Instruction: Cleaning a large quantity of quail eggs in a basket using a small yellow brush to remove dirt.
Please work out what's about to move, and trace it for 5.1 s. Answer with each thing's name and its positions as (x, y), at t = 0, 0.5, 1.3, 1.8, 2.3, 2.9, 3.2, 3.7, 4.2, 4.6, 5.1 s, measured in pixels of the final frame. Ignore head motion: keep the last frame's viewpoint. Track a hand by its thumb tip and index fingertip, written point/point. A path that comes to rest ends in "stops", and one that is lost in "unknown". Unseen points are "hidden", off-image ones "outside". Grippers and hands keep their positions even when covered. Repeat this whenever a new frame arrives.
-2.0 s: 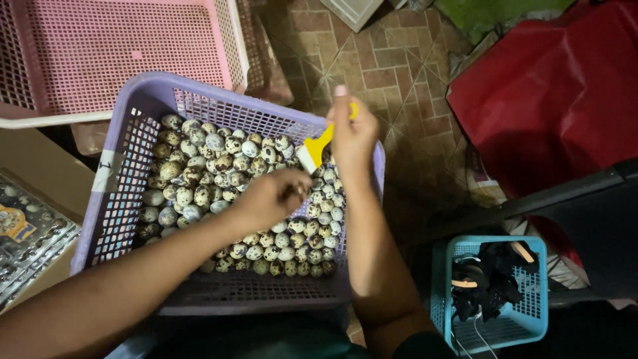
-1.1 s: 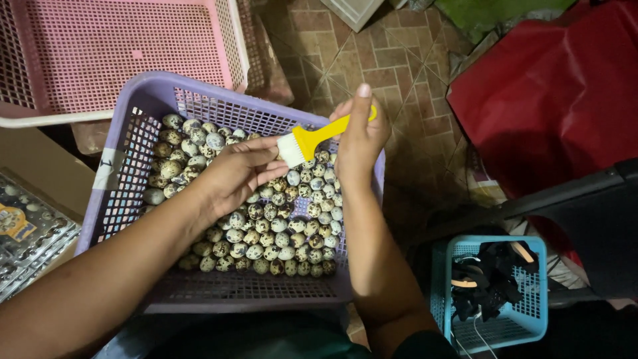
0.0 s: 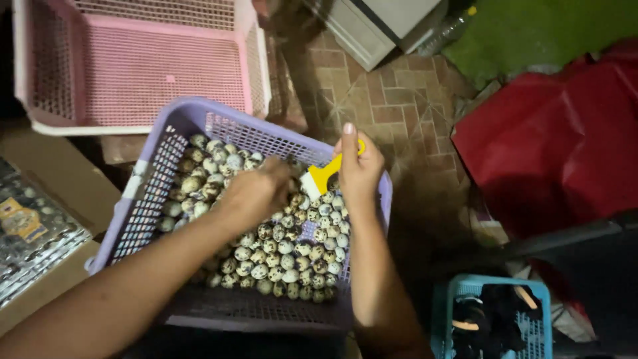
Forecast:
small yellow brush: (326, 173) (323, 173) (313, 170) (311, 164) (311, 161) (300, 154) (306, 155) (308, 154) (301, 149) (305, 155) (306, 158)
speckled quail egg: hidden hidden hidden hidden hidden (257, 165) (263, 161) (259, 153) (258, 152) (248, 148) hidden
left hand: (282, 185)/(285, 174) (238, 161)/(237, 146) (260, 207)/(263, 177) (244, 200)/(254, 185) (246, 195)/(249, 181) (259, 168)/(266, 161) (258, 162)/(266, 155) (255, 150)/(263, 144) (255, 147)/(261, 144) (261, 154)/(262, 150) (220, 156)/(227, 143)
right hand: (352, 125)/(337, 150) (348, 125)/(335, 151) (334, 129)/(322, 149) (358, 127)/(332, 142) (351, 128)/(327, 142) (351, 129)/(324, 138) (355, 128)/(329, 140) (347, 127)/(327, 136) (344, 130)/(327, 133) (337, 130)/(323, 138) (328, 131)/(315, 139)

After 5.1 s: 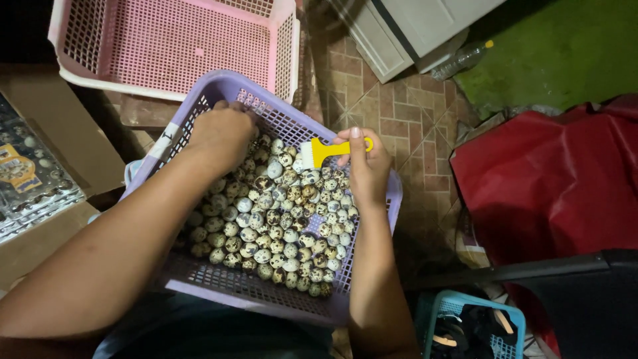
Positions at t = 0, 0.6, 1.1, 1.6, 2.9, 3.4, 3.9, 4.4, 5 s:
small yellow brush: (331, 151) (330, 152) (332, 152) (332, 152) (344, 144) (340, 142) (339, 143) (328, 143) (324, 150)
left hand: (240, 137)/(249, 125) (233, 147)/(236, 143) (237, 180)/(240, 173) (245, 181)/(254, 169) (295, 130)/(299, 137) (285, 124)/(290, 135) (289, 124)/(296, 135) (280, 126)/(291, 143) (275, 105)/(304, 137)
right hand: (359, 127)/(342, 134) (357, 129)/(342, 137) (361, 129)/(344, 136) (358, 129)/(343, 136) (389, 128)/(369, 130) (392, 127)/(368, 128) (392, 128)/(367, 129) (373, 132)/(353, 138) (375, 131)/(353, 141)

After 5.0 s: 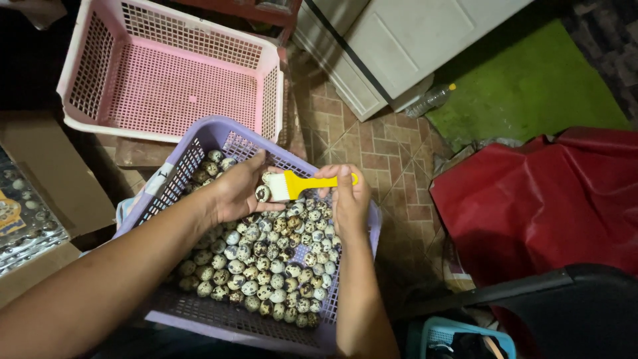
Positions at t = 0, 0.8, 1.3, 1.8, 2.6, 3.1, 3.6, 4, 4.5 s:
small yellow brush: (305, 183) (290, 183) (293, 185) (322, 179) (308, 185) stops
handful of quail eggs: (265, 188) (257, 189) (256, 197) (249, 166) hidden hidden hidden hidden hidden
left hand: (261, 146)/(287, 173) (269, 167)/(277, 182) (272, 169)/(277, 187) (267, 180)/(264, 177) (248, 198)/(251, 173) (257, 205)/(262, 197) (257, 228)/(260, 218) (269, 230)/(275, 222) (274, 225)/(263, 225)
right hand: (349, 166)/(331, 175) (324, 170)/(310, 180) (331, 166)/(316, 176) (360, 160)/(342, 171) (337, 164)/(322, 173) (336, 163)/(321, 172) (338, 162)/(323, 172) (335, 162)/(320, 172) (331, 161)/(318, 172)

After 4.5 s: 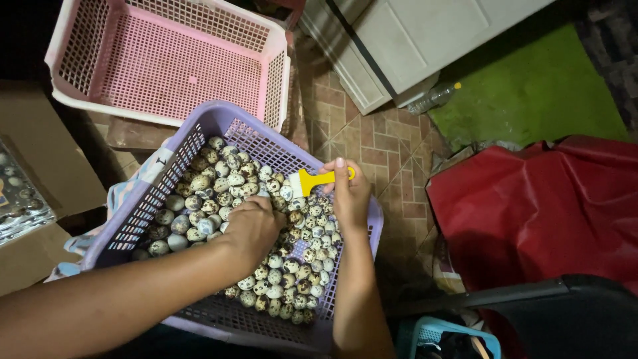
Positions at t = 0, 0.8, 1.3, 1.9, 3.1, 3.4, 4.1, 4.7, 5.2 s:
small yellow brush: (316, 181) (318, 182) (325, 179) (325, 179) (316, 177) (341, 168) (336, 172) (327, 178) (330, 179)
handful of quail eggs: hidden hidden (270, 190) (279, 180) (268, 181) (277, 177) (277, 178) (272, 180) (276, 194)
left hand: (274, 219)/(263, 218) (270, 237)/(258, 226) (277, 203)/(283, 195) (284, 164)/(290, 169) (277, 157)/(289, 172) (280, 153)/(296, 168) (290, 165)/(297, 168) (278, 144)/(290, 174) (281, 152)/(304, 188)
right hand: (342, 158)/(326, 168) (343, 159)/(327, 169) (361, 158)/(342, 166) (366, 161)/(346, 166) (361, 163)/(343, 169) (398, 163)/(375, 160) (390, 162)/(373, 155) (377, 162)/(361, 158) (383, 163)/(365, 159)

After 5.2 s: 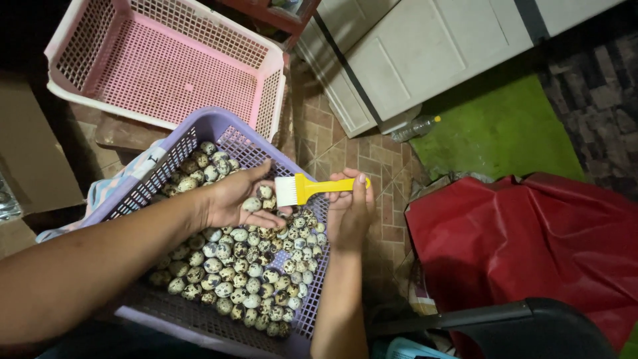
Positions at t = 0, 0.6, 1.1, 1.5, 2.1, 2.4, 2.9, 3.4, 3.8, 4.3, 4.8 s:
small yellow brush: (314, 188) (300, 193) (315, 186) (307, 185) (321, 185) (296, 190) (278, 186) (286, 186) (289, 187) (295, 189) (299, 199)
handful of quail eggs: (260, 199) (253, 204) (260, 191) (258, 190) (249, 183) hidden hidden hidden hidden hidden hidden
left hand: (270, 159)/(289, 196) (275, 173)/(280, 202) (273, 156)/(288, 187) (272, 162)/(286, 182) (273, 168)/(273, 182) (256, 190)/(249, 179) (245, 195)/(254, 173) (242, 200)/(255, 172) (240, 196)/(254, 167) (232, 181)/(238, 158) (249, 230)/(255, 210)
right hand: (364, 176)/(348, 172) (346, 178)/(330, 181) (365, 177)/(349, 176) (353, 175)/(337, 174) (370, 177)/(353, 175) (334, 174)/(320, 174) (304, 178)/(300, 175) (315, 176)/(310, 175) (317, 175)/(312, 175) (327, 173)/(316, 173) (334, 173)/(323, 172)

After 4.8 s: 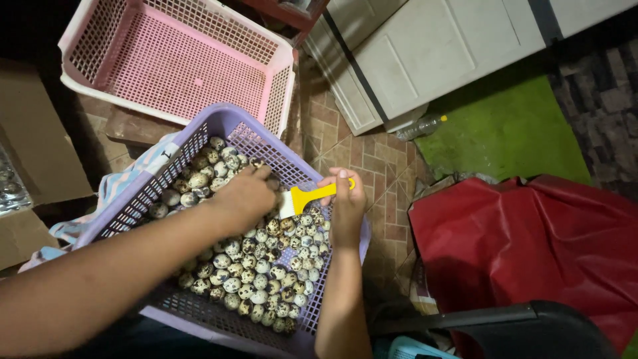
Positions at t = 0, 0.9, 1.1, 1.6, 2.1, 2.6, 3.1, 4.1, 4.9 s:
small yellow brush: (310, 196) (317, 181) (332, 177) (335, 176) (335, 178) (324, 184) (302, 176) (298, 190) (296, 205)
pale quail egg: hidden (274, 173) (282, 172) (281, 169) (277, 158) hidden hidden hidden hidden
left hand: (259, 225)/(264, 206) (278, 160)/(283, 168) (278, 165)/(286, 167) (278, 166)/(290, 162) (283, 166)/(281, 153) (239, 165)/(247, 158) (251, 184)/(266, 168) (259, 199)/(261, 194) (249, 217)/(262, 200)
right hand: (346, 171)/(334, 170) (367, 173)/(356, 170) (376, 177)/(366, 172) (384, 178)/(373, 174) (382, 177)/(371, 173) (368, 173)/(357, 171) (319, 179)/(312, 170) (316, 176)/(307, 179) (315, 176)/(306, 185)

